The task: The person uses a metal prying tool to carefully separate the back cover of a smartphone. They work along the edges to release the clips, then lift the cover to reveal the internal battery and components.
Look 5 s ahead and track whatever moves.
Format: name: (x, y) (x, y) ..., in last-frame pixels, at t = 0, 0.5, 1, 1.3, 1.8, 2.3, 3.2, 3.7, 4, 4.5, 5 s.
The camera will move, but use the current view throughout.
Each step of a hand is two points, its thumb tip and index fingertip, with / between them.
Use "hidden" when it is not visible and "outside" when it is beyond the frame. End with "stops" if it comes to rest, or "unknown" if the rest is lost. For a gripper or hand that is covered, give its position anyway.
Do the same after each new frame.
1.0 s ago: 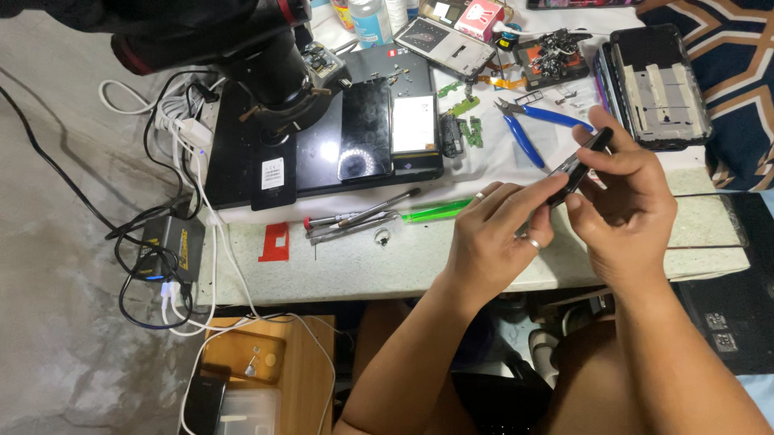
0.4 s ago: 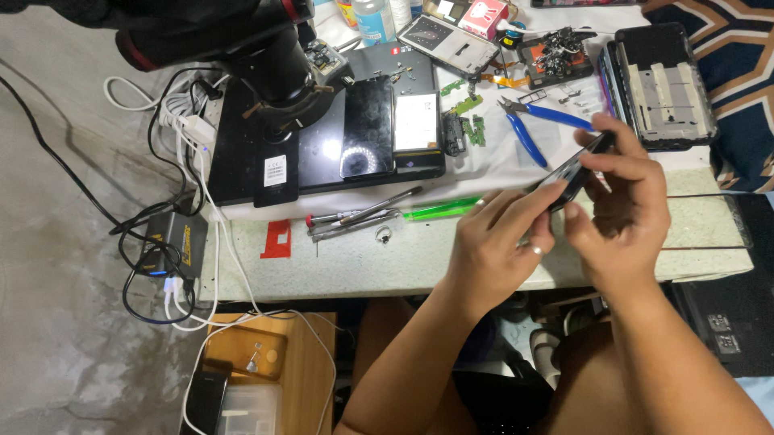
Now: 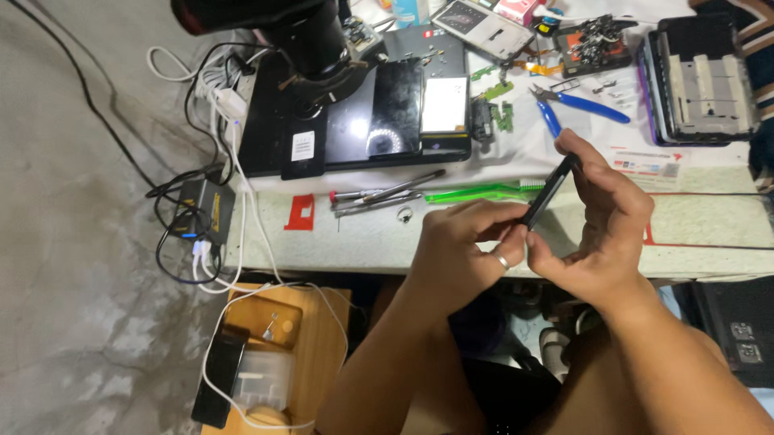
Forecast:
black smartphone: (547, 195) (531, 212) (527, 211) (525, 209) (556, 201) (566, 207) (569, 201) (610, 151) (612, 150) (614, 154) (609, 162)
left hand: (525, 235)/(525, 206) (512, 258)/(512, 218) (507, 252)/(507, 224) (513, 248)/(506, 220) (552, 243)/(521, 234) (561, 247)/(548, 228) (562, 240)/(547, 226) (594, 184)/(583, 151) (596, 174)/(586, 162) (600, 193)/(582, 161) (606, 189)/(585, 164)
right hand: (525, 233)/(590, 173) (507, 253)/(569, 197) (508, 251)/(559, 189) (513, 246)/(558, 181) (537, 235)/(573, 167) (550, 239)/(582, 168) (548, 234)/(591, 165) (584, 183)/(643, 119) (591, 179)/(644, 112) (588, 187)/(643, 123) (604, 184)/(635, 120)

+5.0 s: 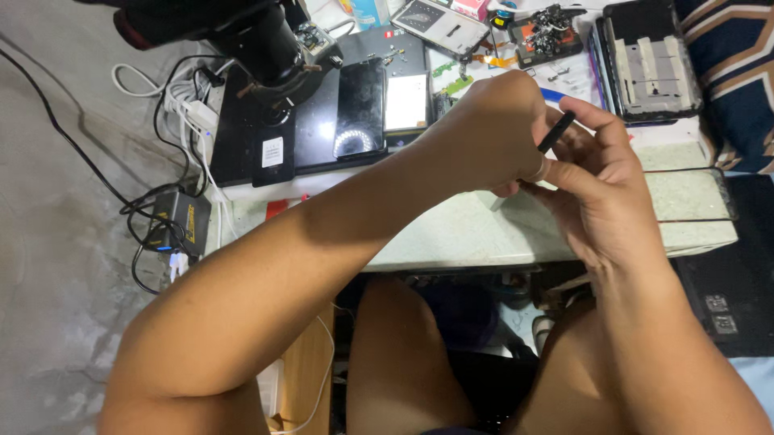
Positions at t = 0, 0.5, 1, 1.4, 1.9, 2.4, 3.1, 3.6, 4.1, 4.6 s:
black smartphone: (547, 143) (545, 133) (532, 143) (537, 142) (527, 150) (510, 155) (485, 163) (489, 176) (492, 184) (483, 189)
left hand: (545, 168)/(523, 146) (540, 158)/(523, 139) (522, 177)/(496, 169) (530, 176)/(506, 159) (519, 189)/(499, 171) (503, 195)/(483, 173) (490, 189)/(476, 156) (502, 180)/(475, 155) (509, 182)/(479, 171) (497, 190)/(478, 187)
right hand: (544, 164)/(569, 101) (543, 158)/(566, 95) (525, 170)/(551, 105) (528, 169)/(555, 103) (516, 184)/(546, 117) (501, 188)/(531, 121) (475, 189)/(501, 136) (489, 191)/(510, 139) (501, 189)/(517, 145) (500, 190)/(510, 152)

